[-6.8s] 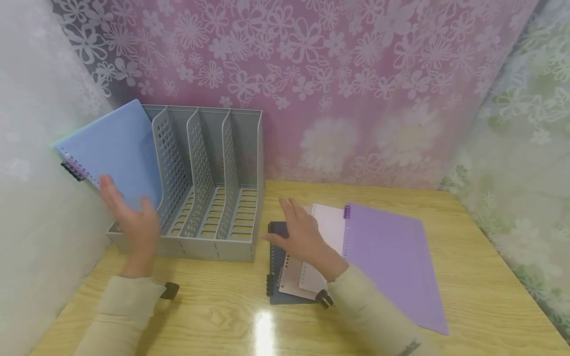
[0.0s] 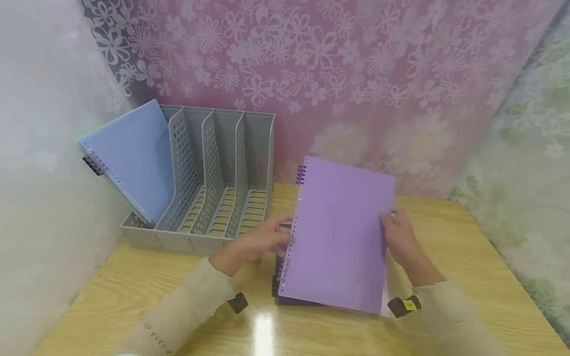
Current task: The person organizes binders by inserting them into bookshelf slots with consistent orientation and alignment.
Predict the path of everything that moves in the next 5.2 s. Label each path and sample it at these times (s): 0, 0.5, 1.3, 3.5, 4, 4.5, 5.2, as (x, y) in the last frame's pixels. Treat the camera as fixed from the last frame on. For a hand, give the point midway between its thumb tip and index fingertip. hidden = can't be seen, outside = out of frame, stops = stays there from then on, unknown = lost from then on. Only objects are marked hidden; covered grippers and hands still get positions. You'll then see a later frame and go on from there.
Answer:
purple spiral notebook: (339, 233) (318, 229) (278, 222) hidden (114, 140) (91, 142) (90, 140)
left hand: (305, 229) (289, 225) (251, 220) unknown
right hand: (388, 209) (367, 206) (329, 198) (264, 227) stops

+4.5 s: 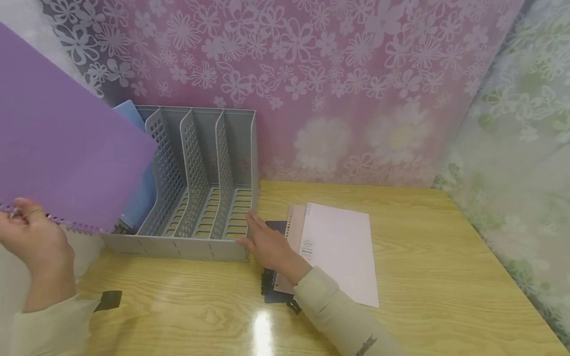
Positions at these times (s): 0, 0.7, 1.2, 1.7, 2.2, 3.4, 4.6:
purple spiral notebook: (58, 148) (57, 146) (71, 136) (95, 142) (118, 154) (109, 162) (109, 162)
left hand: (4, 199) (30, 191) (84, 177) (109, 183) (130, 196) (139, 192) (288, 221)
right hand: (249, 226) (250, 226) (249, 226) (249, 225) (249, 226) (251, 226) (327, 209)

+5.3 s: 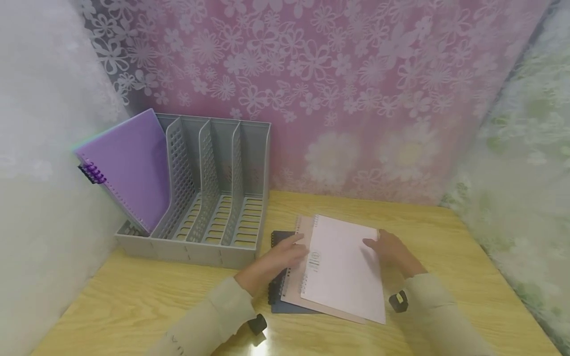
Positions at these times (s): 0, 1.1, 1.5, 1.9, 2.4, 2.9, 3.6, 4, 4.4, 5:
pale pink notebook with label: (344, 266) (346, 266) (345, 265) (344, 265) (344, 259) (337, 253) (328, 246) (317, 247) (303, 245) (285, 238)
left hand: (313, 241) (314, 243) (313, 243) (311, 243) (317, 244) (312, 233) (303, 233) (294, 233) (281, 232) (259, 229)
right hand: (377, 235) (381, 234) (382, 236) (381, 238) (380, 235) (374, 227) (369, 216) (360, 214) (348, 211) (331, 209)

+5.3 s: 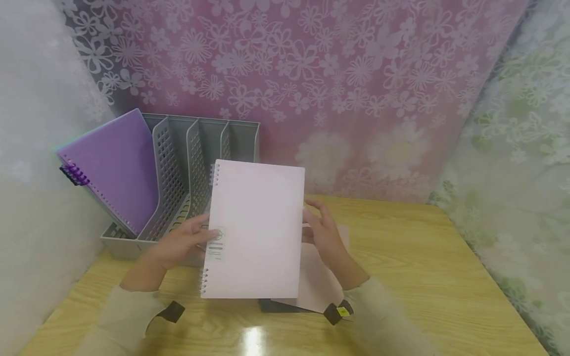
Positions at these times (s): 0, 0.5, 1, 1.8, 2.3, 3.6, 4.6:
pale pink notebook with label: (255, 227) (215, 201) (176, 181) (114, 151) (100, 139) (169, 164) (177, 177)
left hand: (229, 222) (187, 201) (150, 188) (110, 182) (92, 181) (166, 189) (183, 196)
right hand: (309, 205) (276, 219) (255, 229) (249, 234) stops

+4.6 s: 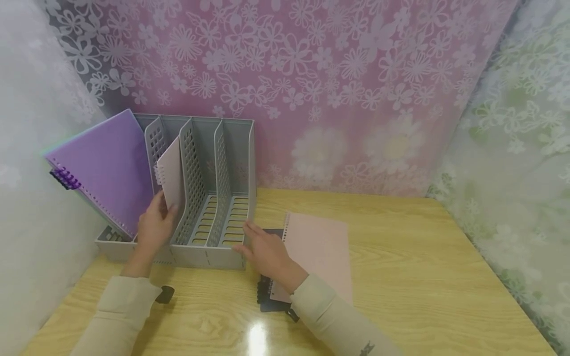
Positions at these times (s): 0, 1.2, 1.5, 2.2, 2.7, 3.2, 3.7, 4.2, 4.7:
left hand: (178, 197) (189, 197) (235, 210) (289, 241) (290, 244) (286, 242) (285, 242) (285, 238) (291, 242)
right hand: (245, 235) (310, 220) (324, 222) (343, 228) (347, 229) (351, 233) (353, 233) (357, 230) (356, 227)

